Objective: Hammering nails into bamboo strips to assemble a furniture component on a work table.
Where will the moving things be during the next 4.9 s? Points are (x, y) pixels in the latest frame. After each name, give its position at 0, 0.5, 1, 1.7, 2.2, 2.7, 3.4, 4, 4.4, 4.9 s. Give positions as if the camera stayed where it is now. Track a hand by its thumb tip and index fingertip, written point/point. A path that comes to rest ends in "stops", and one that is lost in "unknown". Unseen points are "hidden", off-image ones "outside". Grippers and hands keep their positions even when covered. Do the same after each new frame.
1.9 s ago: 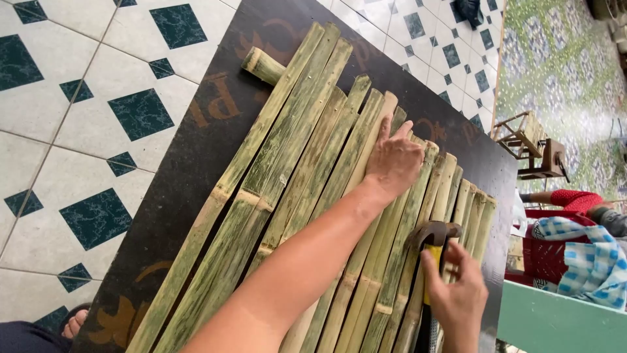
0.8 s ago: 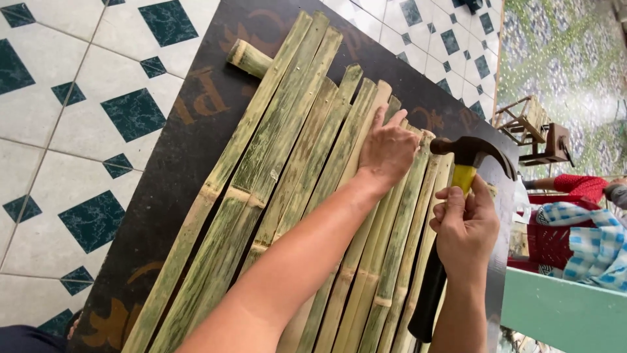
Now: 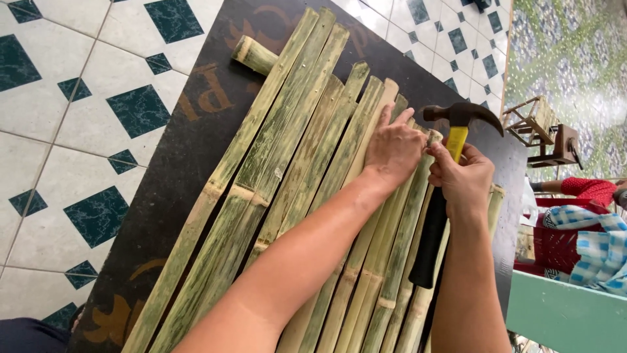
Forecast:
claw hammer with yellow and black handle: (457, 142) (454, 138) (458, 138) (465, 157) (473, 175) (465, 184) (464, 177) (469, 177) (464, 178) (476, 177)
left hand: (424, 143)/(415, 150) (419, 136)/(418, 150) (423, 139)/(423, 149) (423, 143)/(419, 151) (424, 149)/(422, 156) (420, 144)/(416, 161) (404, 144)/(410, 167) (405, 144)/(412, 165) (407, 144)/(413, 166) (413, 142)/(411, 167)
right hand: (435, 143)/(444, 143) (434, 140)/(441, 141) (435, 142)/(448, 137) (455, 164)/(447, 164) (469, 181)/(451, 184) (459, 194)/(444, 196) (456, 187)/(449, 180) (458, 189)/(457, 176) (457, 187)/(449, 186) (467, 186)/(461, 181)

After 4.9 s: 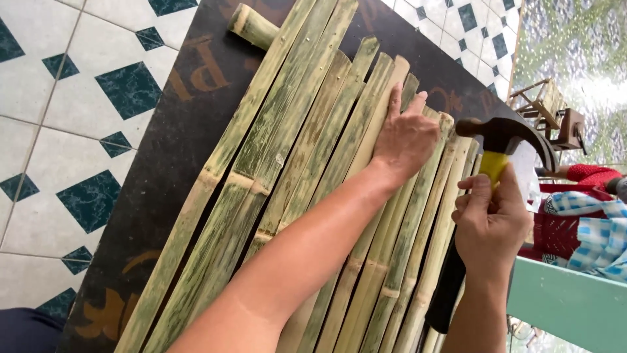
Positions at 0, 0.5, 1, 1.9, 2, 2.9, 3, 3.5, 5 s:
claw hammer with yellow and black handle: (492, 167) (479, 177) (481, 169) (496, 165) (478, 168) (472, 168) (496, 166) (471, 163) hidden
left hand: (422, 127)/(419, 154) (433, 128)/(427, 144) (426, 126)/(425, 146) (424, 128)/(421, 149) (418, 127)/(421, 150) (425, 126)/(422, 148) (427, 127)/(427, 149) (425, 123)/(442, 134) (433, 151)/(437, 125)
right hand: (481, 176)/(474, 170) (474, 187)/(484, 166) (477, 181)/(500, 157) (485, 176)/(518, 145) (468, 181)/(497, 148) (467, 180)/(495, 153) (483, 177)/(517, 147) (461, 176)/(490, 146) unknown

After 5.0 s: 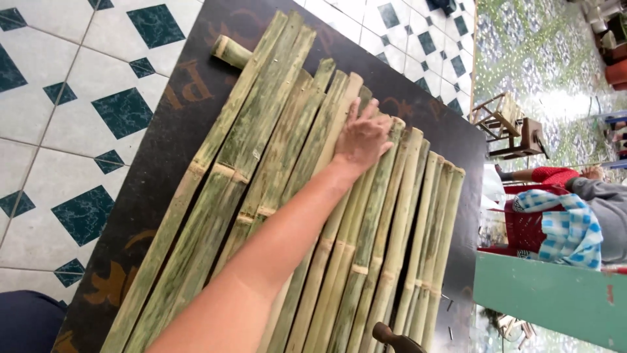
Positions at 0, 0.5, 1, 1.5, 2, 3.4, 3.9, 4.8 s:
claw hammer with yellow and black handle: hidden hidden (430, 299) (424, 151) (415, 145) stops
left hand: (390, 145)/(391, 124) (394, 277)/(392, 230) (391, 277)/(398, 233) (385, 269)/(394, 226) (385, 264)/(392, 221) stops

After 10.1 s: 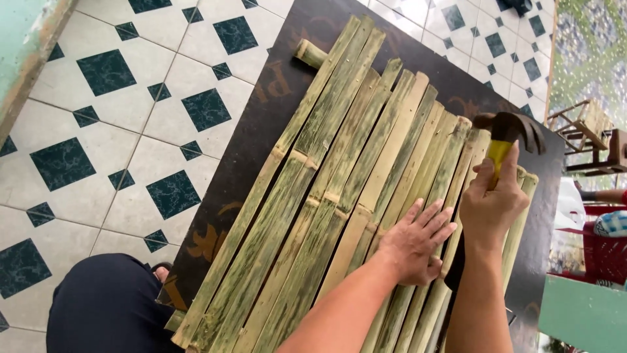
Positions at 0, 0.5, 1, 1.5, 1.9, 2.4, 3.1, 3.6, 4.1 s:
claw hammer with yellow and black handle: (498, 153) (478, 150) (492, 150) (529, 237) (483, 347) (438, 325) (436, 308) stops
left hand: (444, 263)/(456, 224) (444, 262)/(454, 223) (447, 265)/(457, 223) (443, 265)/(455, 227) (446, 271)/(458, 231) (434, 268)/(444, 238) (422, 278)/(434, 244) (418, 276)/(431, 242) (419, 274)/(432, 240)
right hand: (489, 162)/(516, 141) (473, 158)/(493, 136) (484, 160)/(507, 140) (518, 241)/(530, 218) (475, 349)/(498, 343) (429, 330)/(452, 320) (453, 152)/(480, 127) (475, 123)/(473, 119) (461, 124)/(469, 122)

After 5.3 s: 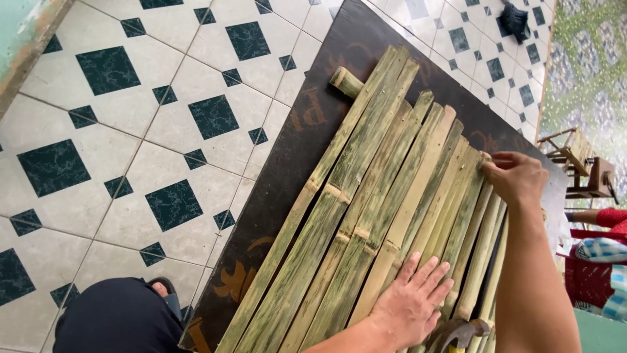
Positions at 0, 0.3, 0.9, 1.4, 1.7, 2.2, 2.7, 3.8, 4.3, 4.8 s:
left hand: (441, 318)/(454, 282) (441, 317)/(454, 281) (438, 315)/(451, 280) (438, 315)/(453, 280) (441, 315)/(453, 279) (437, 309)/(449, 278) (437, 310)/(449, 278) (466, 177)/(471, 157) (466, 166)/(471, 166) (471, 173)/(466, 178)
right hand: (481, 164)/(492, 158) (483, 161)/(489, 162) (483, 158)/(491, 160) (494, 160)/(493, 161) (492, 164)/(490, 165) (492, 168)/(487, 168) (491, 170)/(488, 170) (489, 167)/(491, 165) (485, 172)/(487, 172) (493, 173)/(489, 172)

